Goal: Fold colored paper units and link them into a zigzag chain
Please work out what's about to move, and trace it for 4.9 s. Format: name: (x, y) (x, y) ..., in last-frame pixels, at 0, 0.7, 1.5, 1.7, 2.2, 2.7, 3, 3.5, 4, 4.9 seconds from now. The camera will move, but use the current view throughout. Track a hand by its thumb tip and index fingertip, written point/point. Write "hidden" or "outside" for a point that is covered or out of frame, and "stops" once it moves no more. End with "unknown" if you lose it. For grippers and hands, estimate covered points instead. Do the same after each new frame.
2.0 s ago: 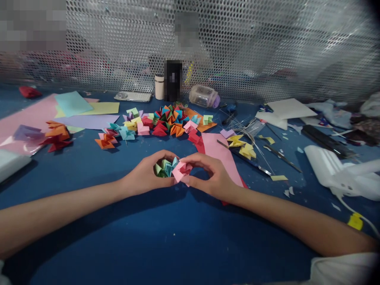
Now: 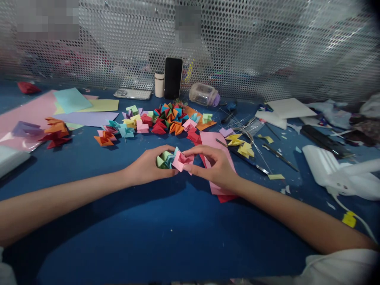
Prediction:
green and blue origami chain: (166, 160) (170, 159) (172, 159) (172, 160) (170, 160) (171, 155) (171, 157) (173, 155) (167, 161) (169, 162)
pink folded paper unit: (182, 162) (187, 158) (187, 159) (187, 160) (185, 163) (185, 159) (185, 162) (190, 157) (195, 152) (189, 162)
left hand: (178, 171)/(179, 155) (182, 172)/(183, 155) (181, 172)/(182, 155) (181, 174)/(182, 154) (181, 173)/(184, 150) (181, 166)/(184, 145) (180, 170)/(186, 149) (176, 167)/(182, 136) (171, 153)/(174, 156) (180, 171)/(174, 163)
right hand: (184, 168)/(182, 156) (190, 160)/(191, 150) (187, 165)/(186, 158) (186, 164)/(185, 156) (185, 168)/(182, 159) (187, 162)/(187, 161) (187, 163)/(187, 164) (186, 157)/(187, 157) (195, 148)/(195, 151) (188, 154)/(191, 159)

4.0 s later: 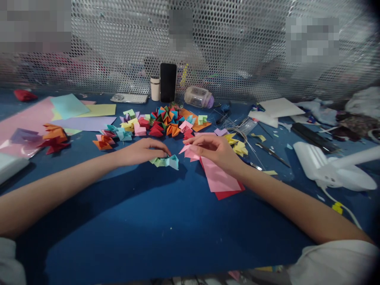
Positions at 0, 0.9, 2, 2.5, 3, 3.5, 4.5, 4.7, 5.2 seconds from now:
green and blue origami chain: (165, 162) (166, 163) (172, 167) (172, 168) (172, 167) (168, 166) (167, 162) (167, 163) (169, 166)
pink folded paper unit: (191, 152) (186, 162) (188, 163) (185, 167) (183, 174) (181, 177) (181, 166) (181, 166) (182, 169)
left hand: (169, 154)/(171, 157) (177, 171)/(172, 163) (175, 175)/(176, 169) (175, 176)/(178, 173) (175, 178)/(175, 167) (171, 180)/(180, 160) (176, 174)/(181, 154) (176, 177)/(184, 157) (180, 177)/(184, 161)
right hand: (190, 148)/(191, 151) (185, 154)/(187, 159) (186, 156)/(187, 160) (184, 162)/(183, 162) (181, 172)/(183, 170) (180, 189)/(174, 175) (185, 175)/(186, 170) (183, 175)/(186, 173) (182, 176)/(185, 174)

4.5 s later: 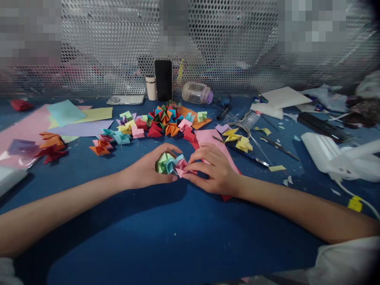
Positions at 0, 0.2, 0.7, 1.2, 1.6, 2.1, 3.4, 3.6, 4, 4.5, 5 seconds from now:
green and blue origami chain: (166, 164) (167, 166) (169, 169) (168, 164) (166, 164) (166, 165) (181, 174) (179, 176) (178, 185) (180, 181) (180, 168)
pink folded paper unit: (181, 168) (181, 168) (182, 171) (183, 167) (182, 167) (182, 170) (191, 155) (189, 157) (188, 168) (186, 161) (190, 150)
left hand: (176, 177)/(180, 154) (177, 180)/(184, 157) (181, 180)/(184, 161) (180, 173)/(185, 156) (177, 175)/(185, 157) (175, 180)/(184, 159) (179, 171)/(179, 166) (178, 173)/(175, 169) (177, 179)/(172, 176) (177, 175)/(174, 172) (176, 166)/(177, 158)
right hand: (186, 177)/(187, 171) (184, 177)/(187, 175) (182, 178)/(186, 176) (182, 172)/(183, 171) (180, 172)/(180, 171) (182, 177)/(181, 178) (190, 170)/(189, 169) (191, 172)/(190, 165) (191, 186)/(181, 158) (191, 162)/(183, 150) (189, 162)/(190, 138)

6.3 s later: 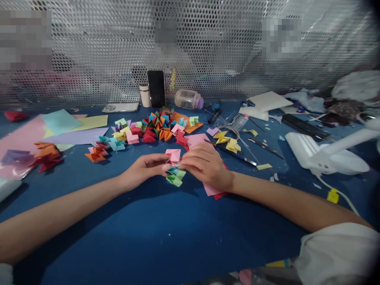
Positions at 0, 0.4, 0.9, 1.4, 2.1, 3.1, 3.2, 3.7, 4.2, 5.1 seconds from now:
green and blue origami chain: (175, 175) (173, 167) (172, 169) (172, 171) (163, 152) (158, 162) (156, 162) (153, 158) (151, 157) (149, 157)
pink folded paper unit: (173, 156) (173, 155) (172, 163) (171, 169) (168, 149) (171, 161) (169, 161) (165, 158) (163, 156) (164, 162)
red folded paper unit: (182, 140) (182, 140) (182, 140) (182, 140) (182, 140) (182, 140) (182, 140) (181, 140) (181, 142) (185, 155)
left hand: (169, 168)/(173, 160) (174, 177)/(171, 162) (173, 173)/(165, 171) (173, 174)/(167, 173) (167, 161)/(164, 144) (171, 174)/(169, 150) (171, 171)/(167, 150) (169, 165)/(163, 149) (168, 163)/(164, 152) (166, 161)/(163, 157)
right hand: (182, 168)/(177, 166) (181, 163)/(178, 161) (178, 174)/(180, 156) (178, 174)/(181, 167) (179, 169)/(171, 154) (174, 174)/(174, 153) (174, 173)/(174, 154) (183, 148)/(178, 137) (184, 148)/(182, 138) (187, 161)/(176, 147)

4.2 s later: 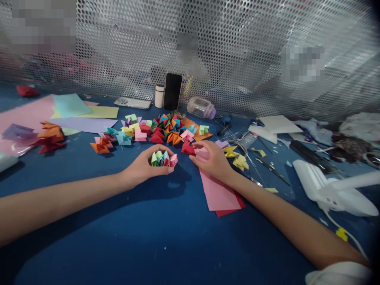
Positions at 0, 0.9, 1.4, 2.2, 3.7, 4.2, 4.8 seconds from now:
green and blue origami chain: (158, 159) (156, 158) (154, 160) (158, 166) stops
pink folded paper unit: (170, 161) (171, 166) (165, 166) (169, 172) (170, 173) (170, 174) (174, 174)
red folded paper unit: (188, 149) (191, 163) (192, 164) (179, 187) (181, 194) (179, 192) (185, 186)
left hand: (175, 169)/(172, 156) (173, 167)/(170, 161) (169, 167)/(170, 159) (171, 176)/(172, 170) (175, 172)/(175, 168) (177, 173)/(175, 172) (178, 171)/(177, 169)
right hand: (191, 156)/(191, 145) (193, 170)/(184, 153) (189, 172)/(184, 156) (177, 203)/(177, 172) (179, 213)/(180, 188) (177, 210)/(176, 186) (181, 202)/(186, 174)

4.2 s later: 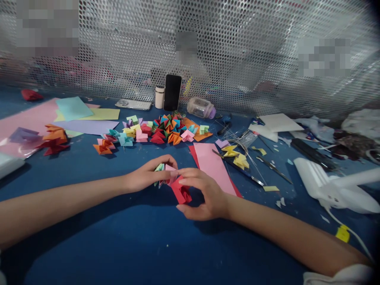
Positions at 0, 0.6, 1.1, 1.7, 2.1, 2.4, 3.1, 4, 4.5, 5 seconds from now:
red folded paper unit: (180, 191) (186, 185) (183, 181) (178, 185) (178, 186) (178, 180) (186, 189) (192, 195) (192, 171) (190, 183)
left hand: (178, 173)/(176, 172) (179, 170)/(178, 169) (179, 169)/(176, 167) (178, 169)/(175, 169) (179, 166)/(178, 166) (179, 166)/(179, 167) (181, 182)/(180, 167) (176, 176)/(180, 167) (177, 169)/(177, 169) (177, 168)/(177, 167)
right hand: (179, 208)/(178, 185) (183, 200)/(187, 173) (178, 196)/(181, 172) (176, 200)/(177, 178) (177, 200)/(175, 179) (182, 179)/(176, 173) (195, 182)/(186, 176) (189, 189)/(187, 187) (194, 165)/(196, 165) (182, 182)/(176, 176)

